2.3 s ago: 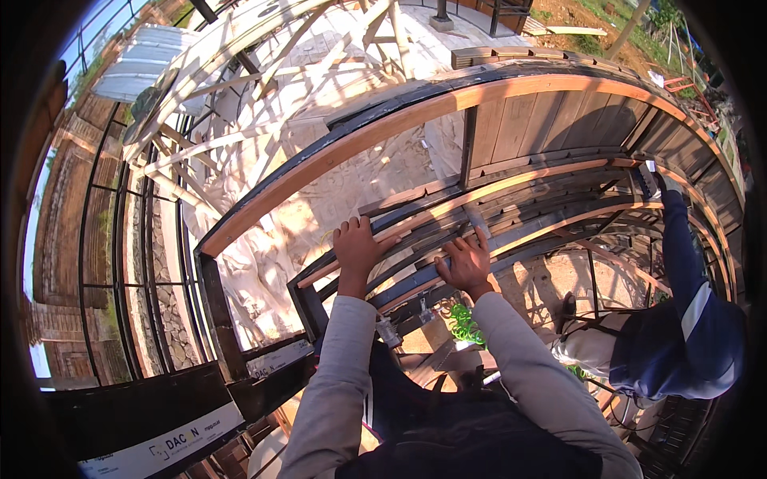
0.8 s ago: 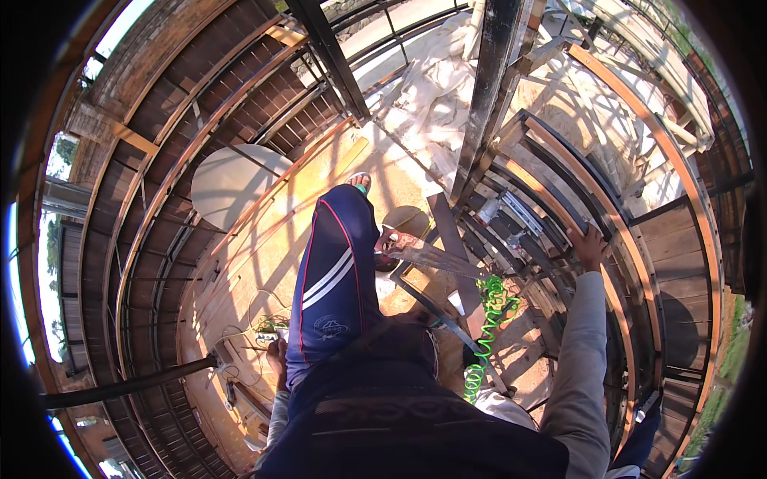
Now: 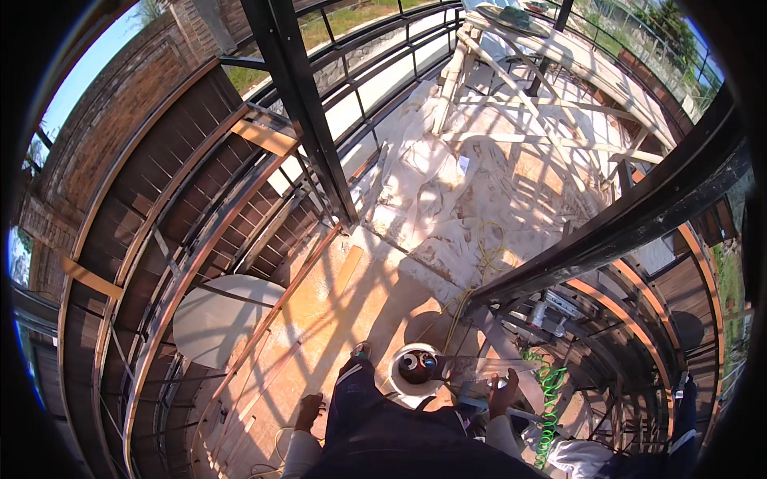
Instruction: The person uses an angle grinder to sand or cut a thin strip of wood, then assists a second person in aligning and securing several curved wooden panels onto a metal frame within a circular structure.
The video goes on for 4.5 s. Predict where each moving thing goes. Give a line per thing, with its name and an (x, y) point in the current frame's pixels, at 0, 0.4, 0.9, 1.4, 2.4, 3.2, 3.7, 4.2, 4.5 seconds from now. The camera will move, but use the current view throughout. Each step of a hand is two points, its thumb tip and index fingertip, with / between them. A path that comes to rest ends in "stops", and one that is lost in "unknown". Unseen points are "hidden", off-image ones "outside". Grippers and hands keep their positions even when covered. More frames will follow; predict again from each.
thin curved wooden strip: (632, 322) (632, 322) (632, 322) (632, 322) (632, 322) (609, 284) (605, 288) (616, 290) (617, 289)
left hand: (318, 393)/(320, 400) (263, 348)/(269, 353) (305, 338)/(305, 341) (354, 209)/(356, 215) (507, 139)/(504, 141) (570, 236)/(583, 255) (574, 268)/(581, 280) (576, 272)/(580, 281) (575, 275)/(580, 282)
right hand: (494, 373)/(510, 368) (551, 309)/(575, 305) (437, 365)/(458, 361) (465, 275)/(473, 277) (578, 235)/(590, 256) (576, 258)/(586, 274) (578, 259)/(582, 270) (579, 262)/(578, 268) (574, 266)/(573, 271)

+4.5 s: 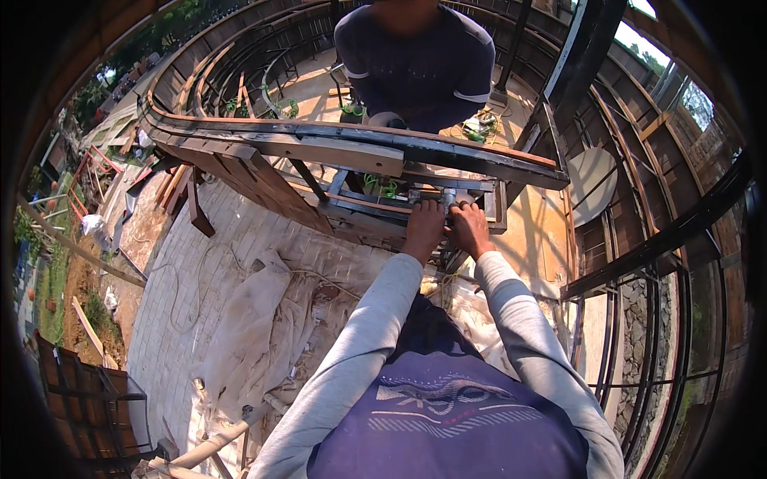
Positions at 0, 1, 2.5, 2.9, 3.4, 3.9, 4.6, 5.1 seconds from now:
thin curved wooden strip: (378, 206) (374, 206) (396, 206) (391, 200) stops
left hand: (439, 223)/(437, 212) (438, 221)/(437, 212) (432, 241)/(430, 219) (435, 247)/(422, 216) (489, 327)/(485, 330) (510, 310)/(489, 316) (511, 289)/(497, 291) (533, 227)/(522, 236)
right hand: (446, 231)/(454, 217) (452, 225)/(459, 223) (495, 365)/(499, 367) (516, 370)/(515, 373) (576, 371)/(574, 372) (542, 403)/(543, 404) (569, 373)/(567, 377) (588, 286)/(589, 290)

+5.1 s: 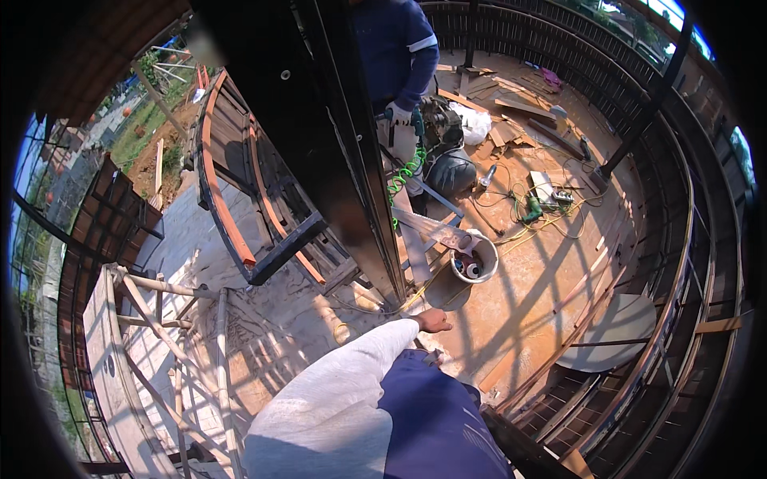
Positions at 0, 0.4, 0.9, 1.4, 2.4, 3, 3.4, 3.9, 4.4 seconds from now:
left hand: (450, 328)/(438, 327) (399, 343)/(387, 346) (455, 346)/(453, 356) (691, 325)/(695, 315) (740, 227)/(740, 216) (736, 194)/(732, 183) (732, 188)/(731, 178) (728, 190)/(727, 174) (619, 250)/(616, 243)
right hand: (476, 426)/(476, 430) (542, 374)/(541, 375) (629, 333)/(629, 332) (636, 366)/(639, 377) (618, 373)/(623, 383) stops

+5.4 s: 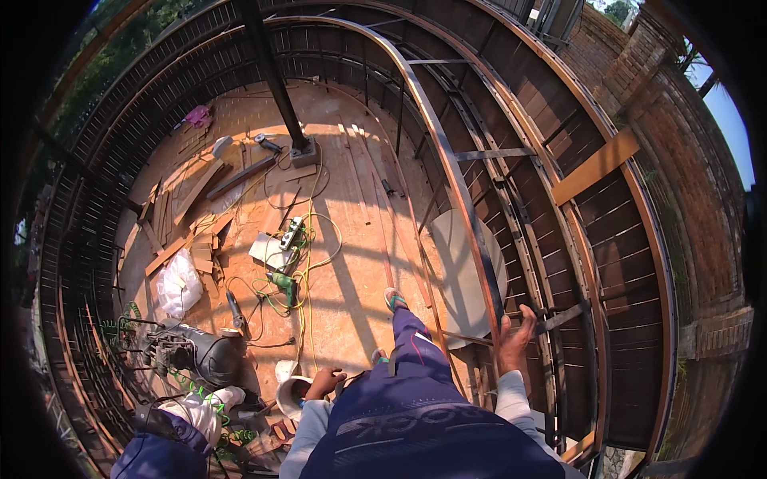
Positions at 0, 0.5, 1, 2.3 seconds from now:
left hand: (345, 375)/(339, 370) (356, 397)/(339, 373) (399, 404)/(374, 393) (423, 422)/(394, 421)
right hand: (504, 316)/(523, 307) (460, 190)/(478, 176) (452, 185)/(466, 181) (442, 176)/(456, 173)

